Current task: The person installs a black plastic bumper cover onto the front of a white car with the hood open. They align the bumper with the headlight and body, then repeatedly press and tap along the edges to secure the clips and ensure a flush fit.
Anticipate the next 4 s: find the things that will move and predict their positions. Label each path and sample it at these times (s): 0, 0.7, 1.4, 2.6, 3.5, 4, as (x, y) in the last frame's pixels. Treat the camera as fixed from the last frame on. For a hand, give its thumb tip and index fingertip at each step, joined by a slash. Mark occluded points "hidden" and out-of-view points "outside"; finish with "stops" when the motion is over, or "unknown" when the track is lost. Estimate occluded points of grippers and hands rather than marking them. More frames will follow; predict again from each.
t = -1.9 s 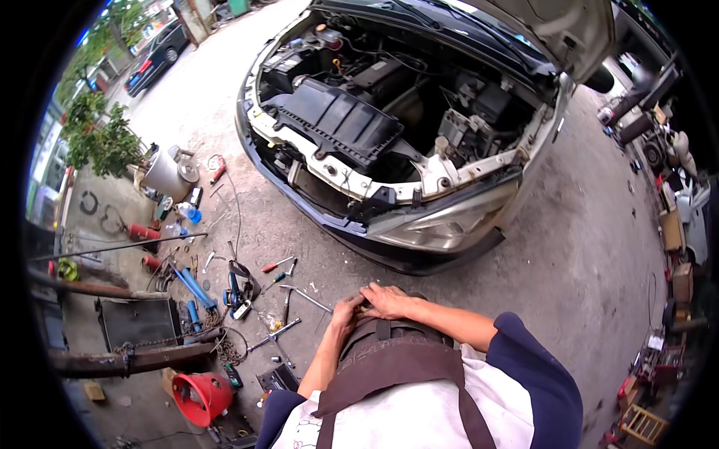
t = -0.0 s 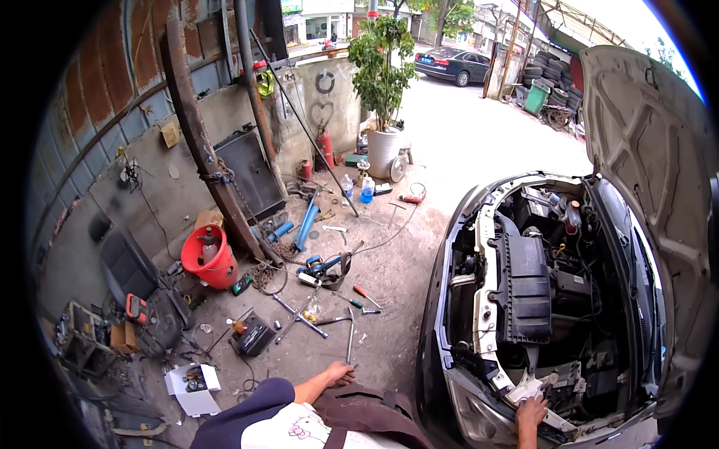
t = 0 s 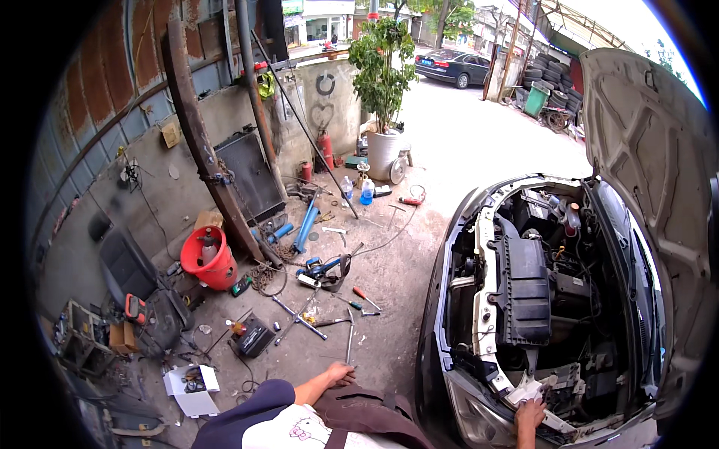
yellow tape roll: hidden hidden hidden hidden (330, 388) (285, 373)
yellow utility knife: hidden hidden hidden (522, 381) (316, 380) hidden
left hand: (354, 368)/(355, 372) (357, 374)/(358, 377) (353, 378)/(353, 382) (364, 377)/(366, 381) (322, 380)/(325, 384) (287, 377)/(282, 377)
right hand: (523, 405)/(528, 406) (524, 401)/(529, 407) (522, 403)/(531, 403) (515, 385)/(528, 383) (383, 376)/(396, 359) (385, 383)/(396, 370)

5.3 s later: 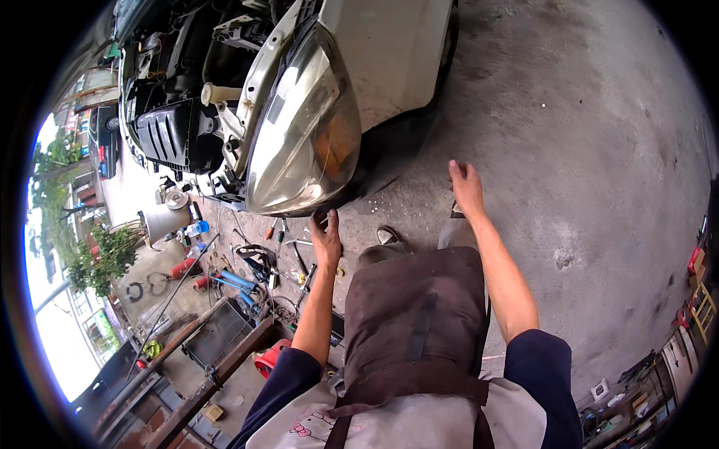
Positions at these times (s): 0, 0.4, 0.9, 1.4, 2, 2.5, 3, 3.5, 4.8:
black plastic bumper cover: (388, 152) (383, 150) (378, 146) (376, 149) (366, 148) (365, 142) (370, 142) (376, 149) (379, 142)
left hand: (332, 212)/(321, 209) (320, 210)/(295, 211) (319, 206)/(296, 209) (331, 204)/(305, 209) (417, 138)/(422, 124) (413, 138)/(412, 126) (393, 154)/(388, 146) (384, 174)/(385, 164) (378, 171)/(378, 160)
right hand: (454, 162)/(453, 168) (439, 117)/(438, 114) (435, 104)/(432, 106) (437, 99)/(425, 94) (457, 89)/(447, 81) (475, 113)/(463, 105) (398, 118)/(402, 112) (403, 130)/(407, 118) (425, 101)/(431, 92)

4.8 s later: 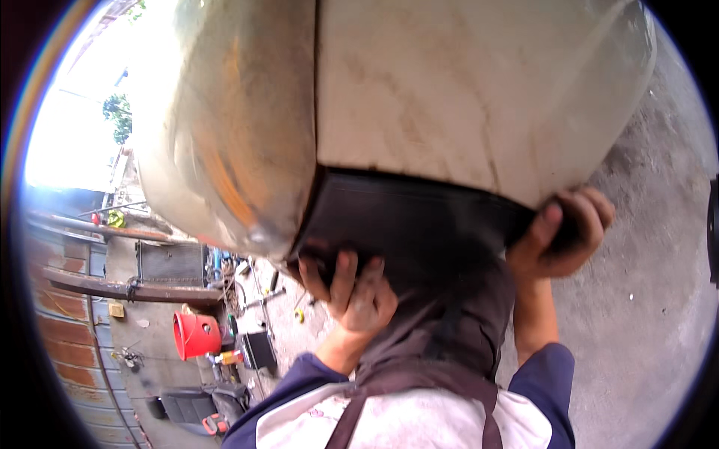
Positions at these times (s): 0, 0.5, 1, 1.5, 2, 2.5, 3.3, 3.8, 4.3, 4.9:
black plastic bumper cover: (404, 224) (326, 232) (300, 263) (339, 225) (363, 267) (358, 274) (365, 251) (382, 276) (433, 259) (507, 308)
left hand: (371, 271)/(380, 254) (463, 254)/(458, 228) (452, 241)/(451, 224) (421, 264)/(423, 253) (322, 273)/(293, 263) (337, 247)/(260, 250) (337, 254)/(267, 250) (399, 255)/(324, 248) (400, 234)/(374, 192) (448, 211)/(436, 146)
right hand: (546, 203)/(568, 193) (376, 307)/(389, 297) (300, 288)/(340, 300) (345, 281)/(361, 267) (414, 200)/(435, 212) (359, 406)/(370, 349) (354, 271)/(380, 277) (285, 250)/(332, 258) (466, 374)/(476, 376) (631, 363)/(604, 355)

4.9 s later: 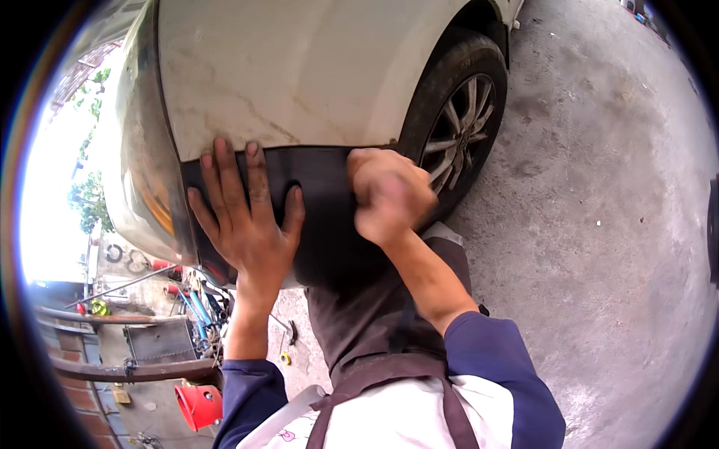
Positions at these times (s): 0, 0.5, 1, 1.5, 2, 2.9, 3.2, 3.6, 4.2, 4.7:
black plastic bumper cover: (320, 213) (333, 200) (296, 208) (305, 207) (324, 223) (289, 253) (292, 245) (345, 219) (325, 207) (295, 225)
left hand: (292, 179)/(253, 136) (289, 224)/(263, 186) (247, 275)/(216, 262) (232, 289)/(197, 276) (265, 291)/(272, 282) (340, 247)/(344, 233) (340, 244)/(344, 231) (340, 252)/(344, 240) (336, 262)/(342, 253) (338, 260)/(342, 253)
right hand: (533, 225)/(478, 229) (377, 160)/(387, 158) (394, 164)/(407, 159) (368, 96)/(383, 92) (189, 263)/(210, 247) (177, 170)/(202, 171) (167, 157)/(192, 171) (166, 397)/(186, 365) (176, 229)/(228, 256) (286, 175)/(300, 202)

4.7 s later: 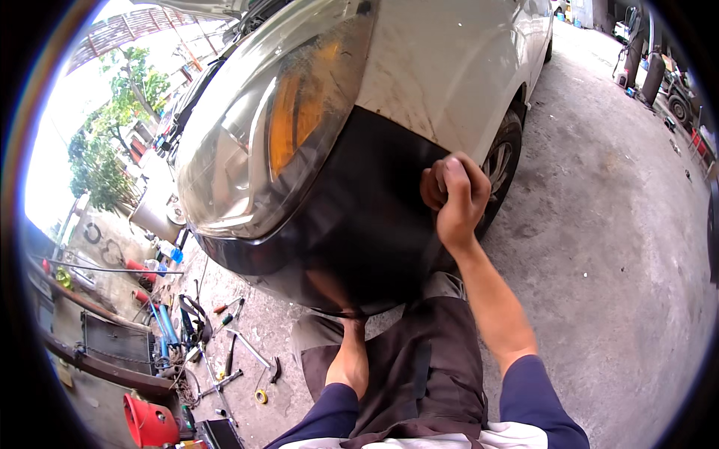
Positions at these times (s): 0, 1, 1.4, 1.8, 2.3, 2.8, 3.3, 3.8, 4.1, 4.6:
black plastic bumper cover: (348, 236) (344, 225) (340, 227) (364, 228) (374, 234) (384, 253) (335, 269) (362, 290) stops
left hand: (340, 300)/(345, 294) (336, 298)/(342, 295) (334, 299)/(340, 297) (348, 301)/(351, 301) (360, 296)/(362, 298) (350, 301)/(360, 298) (330, 319)/(342, 313) (292, 421)/(312, 418) (233, 431)/(247, 433) (155, 245)/(163, 250)
right hand: (450, 152)/(444, 180) (533, 130)/(533, 129) (501, 179)/(490, 184) (481, 174)/(466, 183) (500, 148)/(480, 142) (513, 169)/(509, 169) (192, 254)/(180, 247) (185, 185)/(186, 176) (186, 195)/(186, 186) (194, 200)/(195, 192)

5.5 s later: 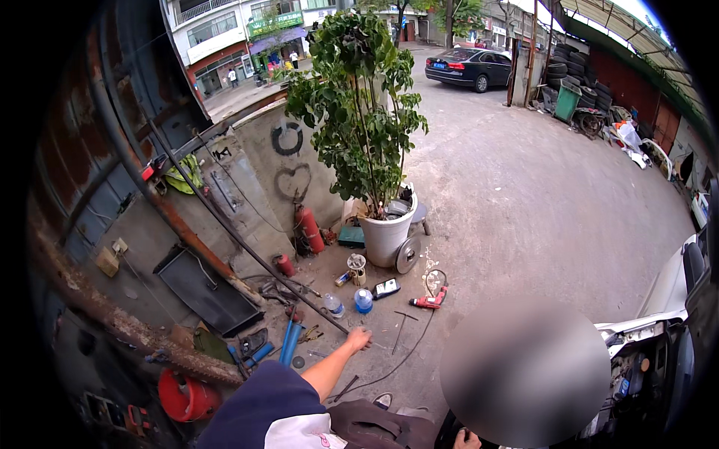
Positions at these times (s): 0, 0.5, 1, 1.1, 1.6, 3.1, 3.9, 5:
black plastic bumper cover: (447, 432) (447, 432) (447, 432) (447, 432) (463, 423) (496, 383) (488, 393) (493, 394)
left hand: (371, 333)/(372, 337) (381, 342)/(380, 346) (516, 303)/(511, 305) (543, 312)/(538, 314) (544, 333)/(549, 332) (544, 332)/(546, 335) (519, 352)/(525, 349) (519, 361)/(523, 358)
right hand: (462, 432)/(463, 430) (506, 403)/(509, 403) (510, 397)/(512, 400) (510, 397)/(511, 400) (507, 381)/(508, 389) (465, 395)/(467, 393) (447, 422)/(447, 419) (447, 431)/(455, 430)

